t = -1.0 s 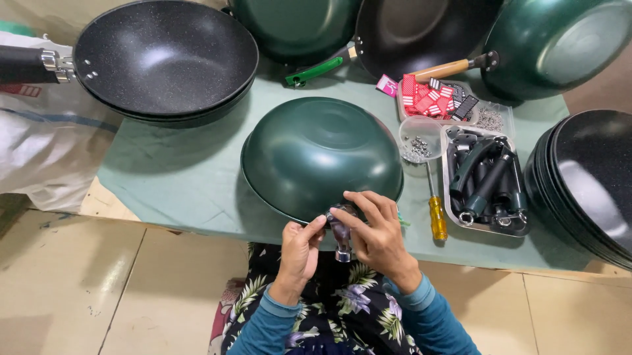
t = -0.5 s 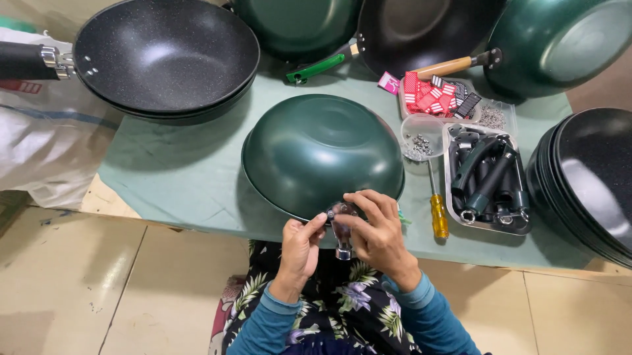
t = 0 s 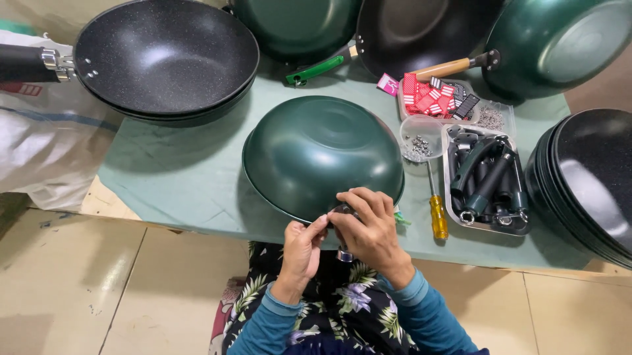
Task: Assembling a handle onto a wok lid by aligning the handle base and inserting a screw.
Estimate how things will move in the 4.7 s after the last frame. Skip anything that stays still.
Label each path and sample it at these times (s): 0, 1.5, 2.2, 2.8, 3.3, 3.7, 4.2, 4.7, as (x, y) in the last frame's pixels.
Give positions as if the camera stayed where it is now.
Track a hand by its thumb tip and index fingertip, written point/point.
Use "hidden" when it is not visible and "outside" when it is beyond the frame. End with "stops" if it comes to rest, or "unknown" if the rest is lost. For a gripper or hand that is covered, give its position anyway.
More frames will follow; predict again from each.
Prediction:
green wok with metal handle base: (323, 159) (322, 160) (320, 160) (321, 160) (316, 183) (339, 200) (348, 188) (337, 150)
green and yellow patterned cloth: (401, 217) hidden hidden (417, 190) (410, 206) stops
left hand: (327, 219)/(325, 219) (321, 220)/(316, 219) (318, 218)/(309, 215) (310, 217)/(305, 219) (283, 238)/(267, 253) (258, 258)/(265, 258) (258, 221)/(248, 190) (254, 207)/(254, 207)
right hand: (333, 215)/(331, 217) (388, 218)/(380, 218) (380, 210)/(377, 209) (398, 209)/(403, 189) (397, 198)/(395, 181) (427, 202)/(419, 192) (451, 158)/(435, 151) (402, 131)/(412, 132)

